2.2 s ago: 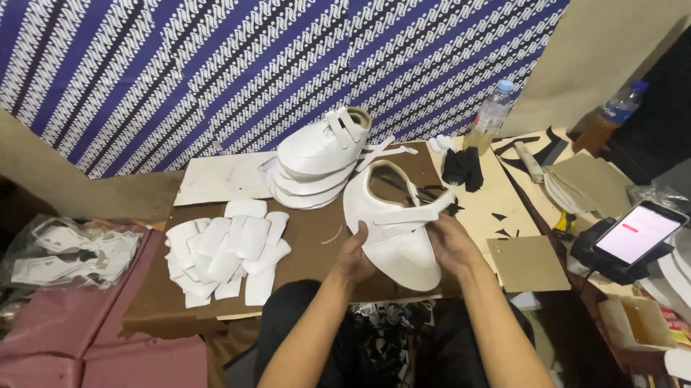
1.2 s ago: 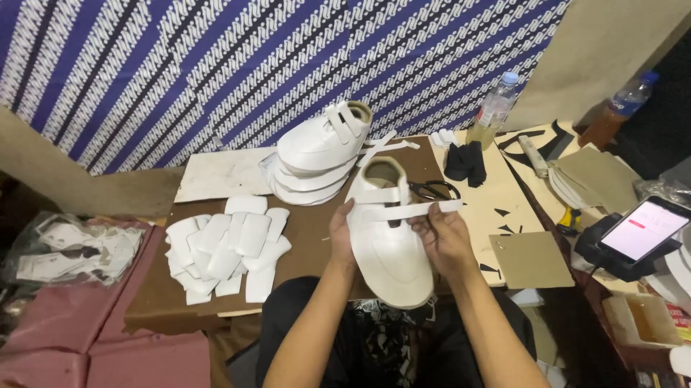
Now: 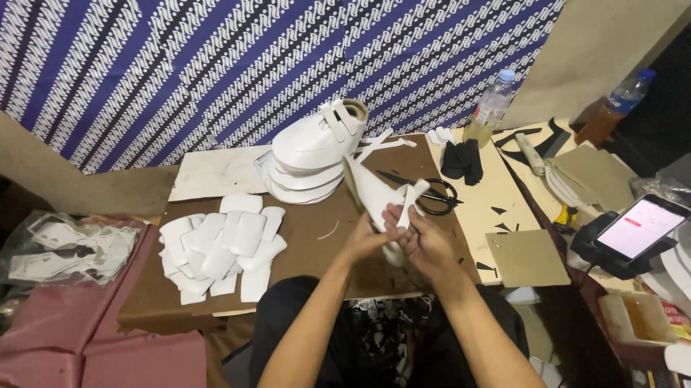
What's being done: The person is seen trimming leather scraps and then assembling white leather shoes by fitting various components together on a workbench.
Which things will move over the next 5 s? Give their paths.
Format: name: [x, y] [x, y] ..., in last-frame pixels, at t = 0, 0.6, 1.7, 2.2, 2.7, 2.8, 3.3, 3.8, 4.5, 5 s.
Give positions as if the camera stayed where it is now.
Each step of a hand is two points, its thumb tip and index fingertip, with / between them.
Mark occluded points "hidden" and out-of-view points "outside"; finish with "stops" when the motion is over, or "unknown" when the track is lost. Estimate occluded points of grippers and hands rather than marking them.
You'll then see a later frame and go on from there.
white leather shoe upper: [380, 205] [370, 199] [378, 208] [377, 208] [363, 197] [359, 194] [374, 214] [383, 248] [374, 243] [360, 255]
left hand: [408, 229]/[397, 213] [393, 216]/[382, 195] [393, 217]/[386, 206] [396, 219]/[387, 204] [388, 213]/[373, 204] [385, 211]/[369, 206] [381, 240]/[379, 198] [324, 187]/[364, 178] [364, 190]/[369, 192] [374, 220]/[379, 224]
right hand: [410, 205]/[398, 209] [420, 206]/[426, 205] [411, 204]/[416, 208] [397, 215]/[409, 217] [374, 227]/[380, 230] [364, 239]/[371, 243] [428, 223]/[433, 219] [417, 210]/[414, 207] [422, 239]/[413, 220] [403, 267]/[395, 257]

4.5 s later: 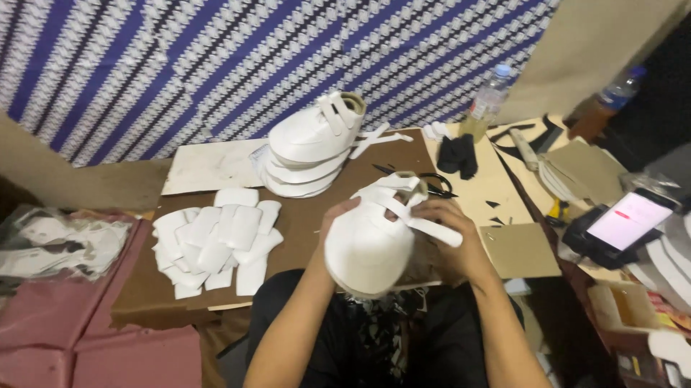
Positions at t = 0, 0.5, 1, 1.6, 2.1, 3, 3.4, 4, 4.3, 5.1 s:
white leather shoe upper: [373, 237] [358, 249] [389, 253] [386, 244] [385, 242] [384, 236] [384, 234] [387, 246] [391, 244] [377, 217]
left hand: [363, 185]/[367, 187] [372, 215]/[377, 219] [383, 233]/[388, 220] [384, 244]/[379, 214] [381, 248]/[379, 217] [391, 217]/[371, 198] [396, 216]/[374, 196] [380, 223]/[383, 204] [378, 220]/[382, 202] [381, 191]/[368, 195]
right hand: [420, 233]/[412, 214] [401, 261]/[394, 251] [416, 244]/[407, 235] [404, 241]/[402, 236] [401, 234]/[401, 234] [407, 221]/[411, 219] [406, 219]/[420, 215] [407, 227]/[404, 204] [412, 226]/[405, 212] [399, 215]/[447, 197]

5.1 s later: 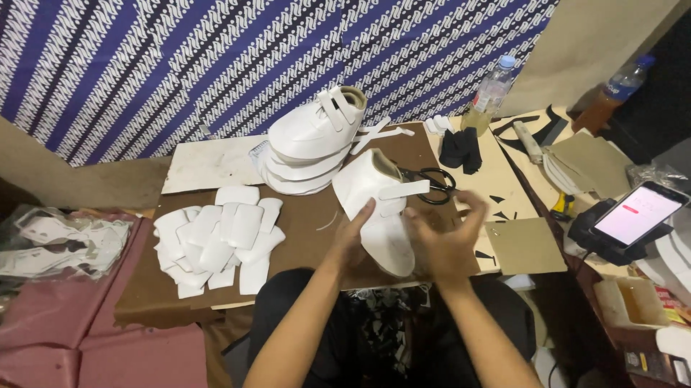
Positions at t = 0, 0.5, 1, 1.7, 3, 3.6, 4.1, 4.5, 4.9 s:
white leather shoe upper: [378, 212] [384, 213] [390, 230] [389, 220] [379, 216] [376, 218] [375, 216] [371, 207] [365, 230]
left hand: [382, 186]/[369, 190] [391, 204]/[395, 199] [374, 193]/[393, 197] [399, 199]/[400, 202] [388, 232]/[387, 205] [391, 235]/[386, 205] [382, 226]/[377, 199] [377, 207]/[381, 191] [326, 187]/[371, 188]
right hand: [401, 211]/[449, 191] [399, 203]/[403, 207] [471, 190]/[463, 193] [380, 201]/[435, 192] [419, 234]/[416, 228] [406, 228]/[408, 223] [415, 224]/[419, 213] [393, 239]/[401, 212] [408, 234]/[395, 230]

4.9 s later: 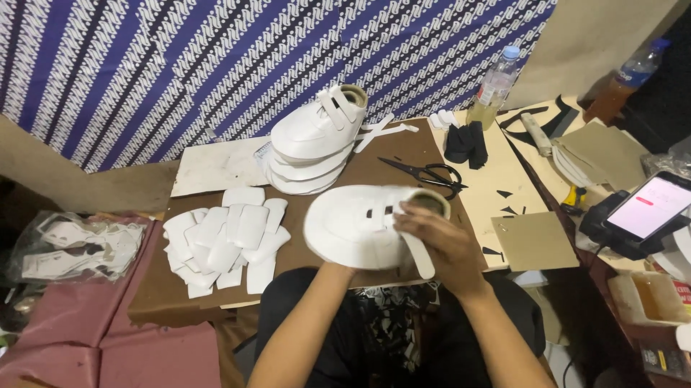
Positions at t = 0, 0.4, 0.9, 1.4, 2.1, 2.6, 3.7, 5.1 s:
white leather shoe upper: [367, 226] [393, 246] [394, 252] [392, 240] [390, 240] [385, 245] [397, 227] [398, 211]
left hand: [328, 185]/[374, 185] [367, 199]/[382, 198] [399, 212]/[393, 205] [405, 222]/[390, 222] [412, 224]/[396, 213] [386, 223]/[381, 198] [363, 193]/[385, 189] [363, 204]/[380, 197]
right hand: [409, 231]/[396, 227] [441, 228]/[443, 223] [420, 229]/[413, 226] [418, 233]/[420, 226] [410, 230]/[411, 223] [413, 237]/[412, 215] [434, 201]/[428, 208] [433, 207]/[408, 208]

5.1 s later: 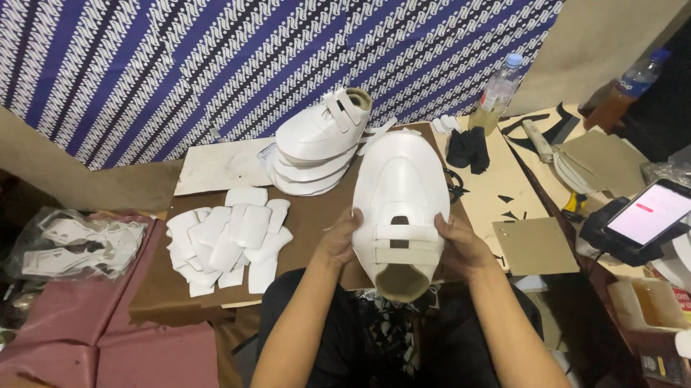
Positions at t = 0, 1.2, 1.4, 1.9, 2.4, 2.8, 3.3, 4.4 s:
white leather shoe upper: [401, 213] [402, 217] [400, 220] [387, 213] [381, 231] [367, 218] [400, 204] [388, 216]
white leather shoe upper: [322, 125] [322, 125] [322, 125] [322, 125] [322, 125] [322, 125] [322, 125] [304, 117]
white leather shoe upper: [313, 163] [313, 163] [313, 163] [313, 163] [313, 163] [313, 163] [313, 163] [300, 148]
stack of white shoe uppers: [308, 180] [308, 180] [308, 180] [308, 180] [308, 180] [308, 180] [308, 180] [297, 161]
left hand: [366, 207]/[383, 200] [365, 200]/[376, 192] [365, 201]/[375, 201] [361, 193]/[370, 197] [355, 203]/[352, 213] [342, 194]/[341, 200] [345, 152]/[338, 179] [285, 148]/[279, 184]
right hand: [436, 210]/[410, 211] [444, 206]/[433, 192] [427, 197]/[414, 198] [413, 192]/[402, 195] [399, 202]/[409, 210] [368, 244]/[395, 201] [399, 225]/[415, 212] [394, 242]/[398, 231]

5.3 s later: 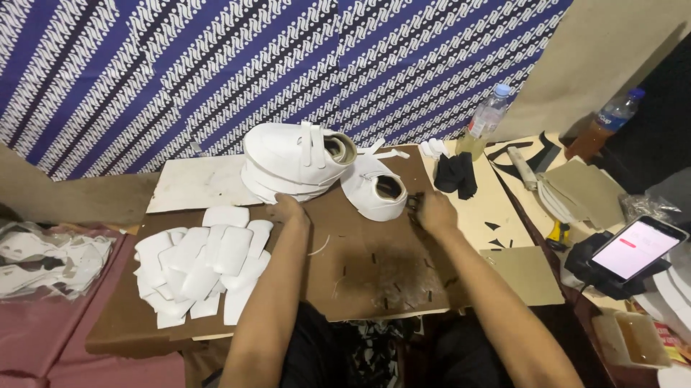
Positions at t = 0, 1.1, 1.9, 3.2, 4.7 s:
white leather shoe upper: [374, 188] [392, 190] [396, 183] [397, 181] [413, 182]
black scissors: [415, 202] [490, 246] [496, 252] stops
white leather shoe upper: [298, 151] [297, 151] [297, 148] [297, 142] [372, 195]
white leather shoe upper: [290, 182] [288, 183] [274, 177] [271, 175] [290, 260]
left hand: [272, 198]/[269, 209] [379, 209]/[384, 198] [325, 172]/[327, 162] [328, 138]/[323, 137] [356, 176]/[343, 173]
right hand: [412, 204]/[420, 193] [488, 268]/[507, 258] [402, 204]/[410, 194] [396, 207]/[411, 194] [416, 204]/[395, 202]

